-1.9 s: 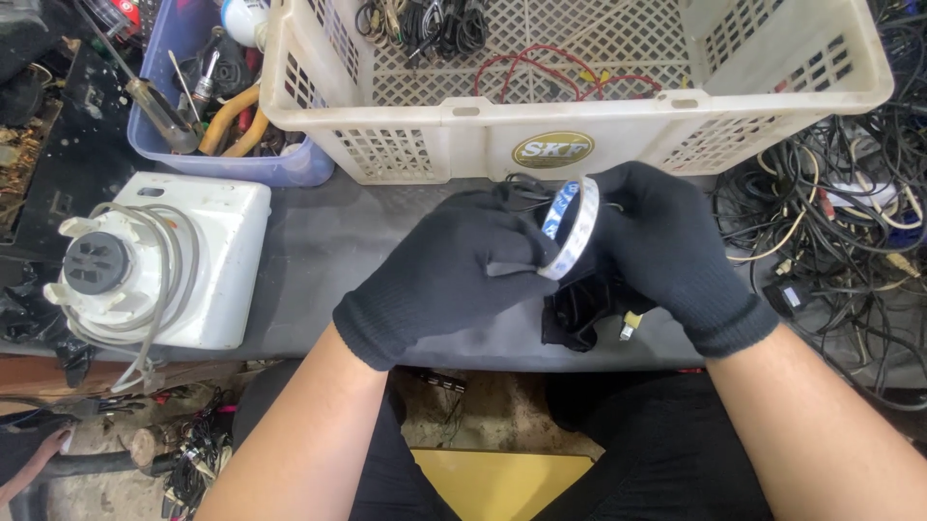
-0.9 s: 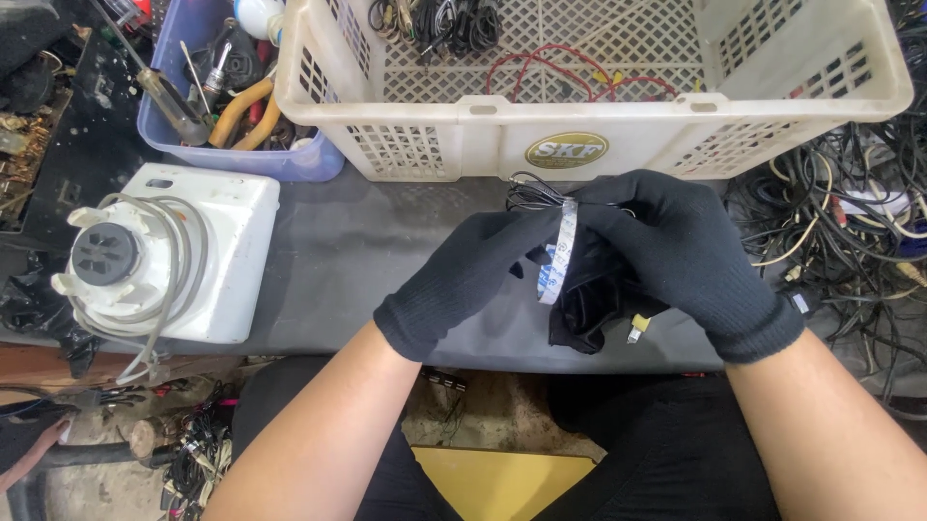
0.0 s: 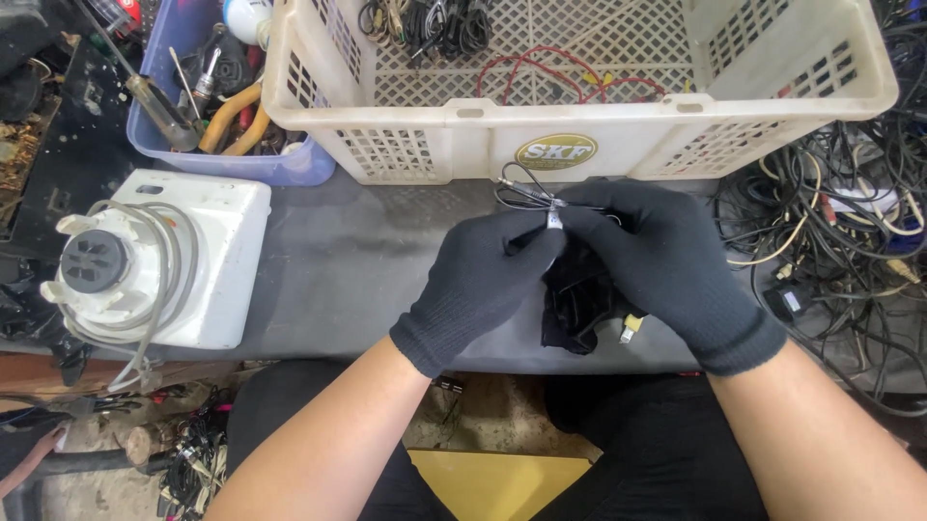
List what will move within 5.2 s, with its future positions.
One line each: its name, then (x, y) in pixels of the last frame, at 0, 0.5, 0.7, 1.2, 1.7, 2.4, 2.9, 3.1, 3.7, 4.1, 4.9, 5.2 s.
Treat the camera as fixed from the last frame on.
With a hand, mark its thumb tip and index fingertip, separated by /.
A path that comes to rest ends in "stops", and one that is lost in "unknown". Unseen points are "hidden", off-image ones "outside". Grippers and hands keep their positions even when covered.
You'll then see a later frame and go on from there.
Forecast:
white and blue tape roll: (555, 232) (543, 254) (557, 240) (572, 209) (578, 156) (571, 161) (564, 161) (566, 159) (563, 169) (570, 172) (564, 172) (560, 172)
coiled black cable bundle: (550, 200) (546, 200) (556, 194) (569, 152) (561, 68) (552, 87) (543, 94) (543, 87) (545, 88) (551, 89) stops
left hand: (552, 232)/(548, 256) (550, 220)/(558, 230) (566, 234)/(580, 224) (592, 244)/(548, 272) (573, 195)/(582, 181) (601, 224)/(538, 254) (592, 211)/(550, 248) (584, 206)/(583, 226) (586, 208)/(536, 254) (585, 207)/(559, 257) (582, 204)/(552, 257) (580, 206)/(561, 253)
right hand: (568, 212)/(559, 205) (568, 209)/(553, 210) (580, 199)/(563, 201) (606, 155)/(591, 152) (596, 64)/(587, 61) (583, 82)/(579, 77) (573, 86)/(562, 84) (575, 81)/(560, 79) (576, 81)/(566, 79) (583, 72)/(571, 77) (558, 97)/(557, 69) (561, 95)/(558, 85)

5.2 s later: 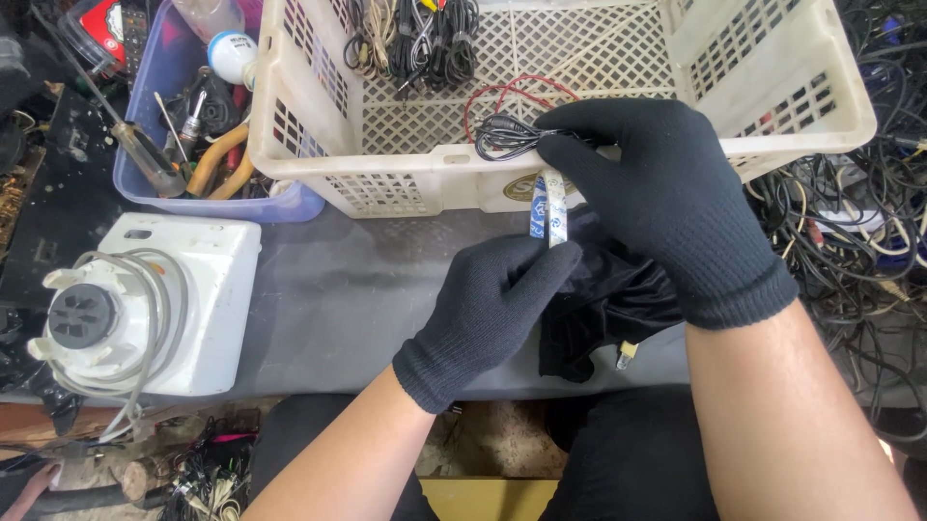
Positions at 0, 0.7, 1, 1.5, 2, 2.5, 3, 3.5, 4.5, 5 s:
white and blue tape roll: (549, 217) (553, 214) (550, 219) (552, 219) (569, 227) (560, 221) (560, 220) (552, 220) stops
yellow utility knife: (627, 350) (627, 350) (627, 350) (627, 350) (632, 328) (714, 276) (785, 275) (659, 189) (594, 176) (594, 177)
black cloth: (603, 298) (603, 298) (603, 298) (603, 298) (600, 281) (630, 268) (608, 289) stops
left hand: (570, 253)/(554, 297) (571, 249)/(564, 288) (563, 249)/(577, 257) (556, 247)/(562, 273) (567, 247)/(578, 270) (558, 243)/(573, 262) (561, 247)/(579, 260) (550, 247)/(579, 256) (560, 249)/(525, 292) (560, 248)/(519, 290)
right hand: (547, 142)/(543, 129) (562, 137)/(564, 109) (639, 135)/(643, 99) (652, 351)/(632, 342) (644, 319)/(623, 317) (699, 285)/(697, 279) (792, 303)/(783, 289) (670, 213)/(659, 169) (606, 183)/(606, 163) (600, 186)/(607, 164)

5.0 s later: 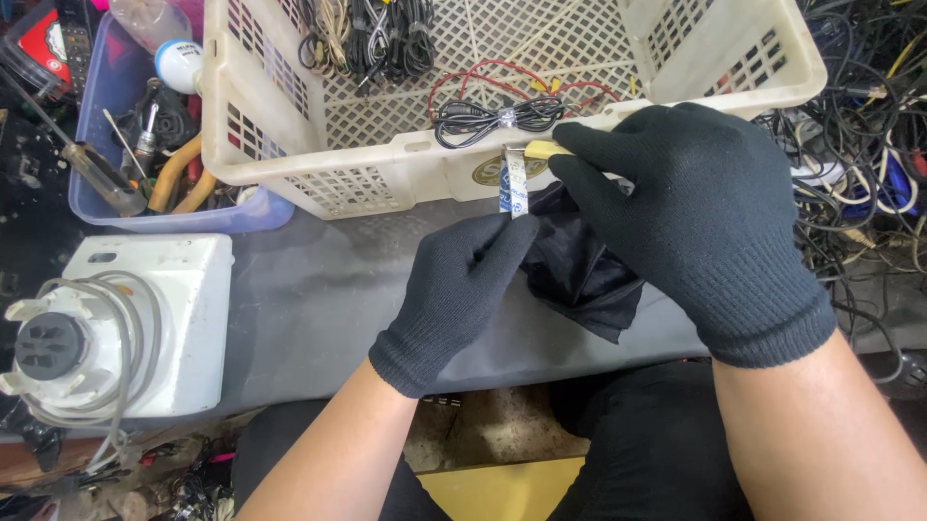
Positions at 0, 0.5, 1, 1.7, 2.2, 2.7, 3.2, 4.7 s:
white and blue tape roll: (514, 191) (515, 192) (515, 193) (516, 193) (516, 192) (519, 195) (495, 211) (521, 231)
yellow utility knife: (553, 151) (558, 151) (561, 151) (570, 151) (576, 152) (595, 168) (608, 216) (531, 325)
left hand: (527, 224)/(491, 271) (524, 223)/(488, 269) (525, 225)/(494, 271) (524, 224)/(496, 273) (526, 225)/(492, 273) (528, 226)/(495, 274) (494, 256)/(483, 276) (536, 268)/(492, 293)
right hand: (560, 159)/(565, 136) (563, 160)/(571, 138) (572, 161)/(576, 137) (577, 161)/(582, 136) (573, 159)/(580, 134) (589, 181)/(594, 149) (600, 225)/(593, 209) (538, 192)/(539, 192)

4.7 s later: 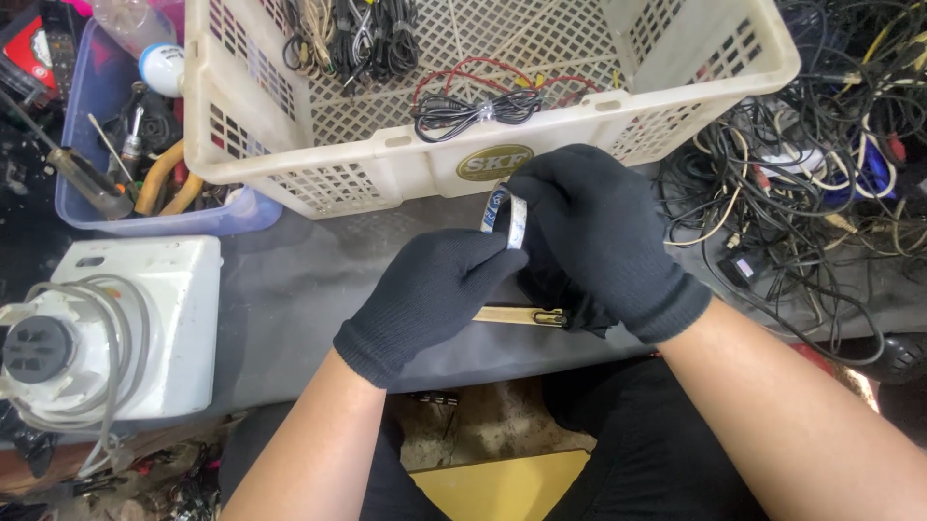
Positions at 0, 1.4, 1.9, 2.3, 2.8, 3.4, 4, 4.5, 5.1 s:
white and blue tape roll: (504, 221) (618, 46) (602, 47) (600, 55) (600, 51) (593, 54) (593, 62) (592, 42) (592, 42)
left hand: (520, 258)/(477, 284) (644, 44)/(598, 54) (617, 38)/(578, 25) (637, 40)/(599, 30) (635, 37)/(607, 26) (620, 24)/(614, 20) (641, 58)/(629, 43) (514, 32)/(504, 26) (459, 138)/(456, 66)
right hand: (520, 183)/(521, 183) (652, 89)/(639, 106) (688, 96)/(655, 101) (674, 112)/(660, 87) (634, 146)/(634, 83) (638, 141)/(627, 96) (641, 138)/(623, 95) (666, 117)/(659, 72) (507, 131)/(491, 70)

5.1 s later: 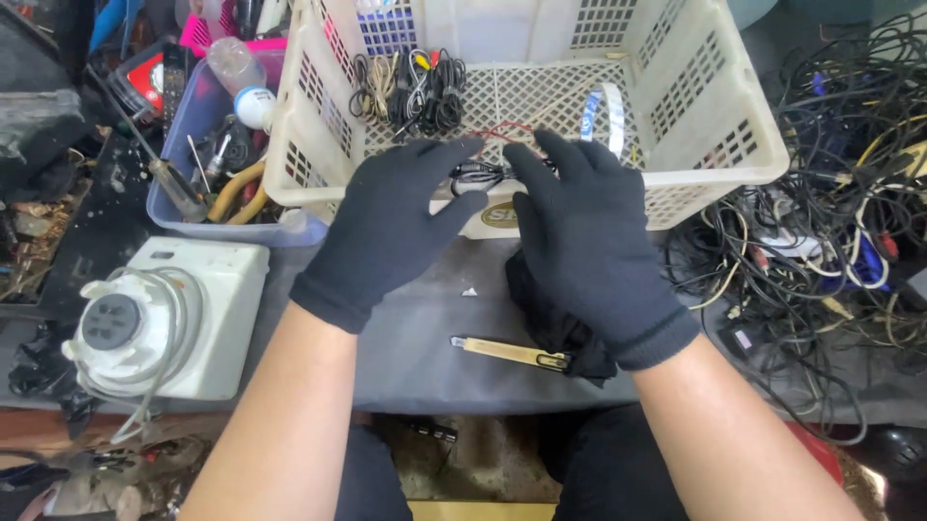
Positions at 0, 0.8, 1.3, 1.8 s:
coiled black cable bundle: (485, 174) (501, 180) (515, 214) (455, 288)
black cloth: (550, 318) (550, 318) (550, 318) (621, 280)
left hand: (479, 195)/(484, 139) (477, 188)/(489, 155) (489, 231)/(505, 180) (442, 298)/(447, 280)
right hand: (519, 194)/(510, 146) (527, 182)/(506, 152) (534, 219)/(522, 182) (459, 299)/(455, 288)

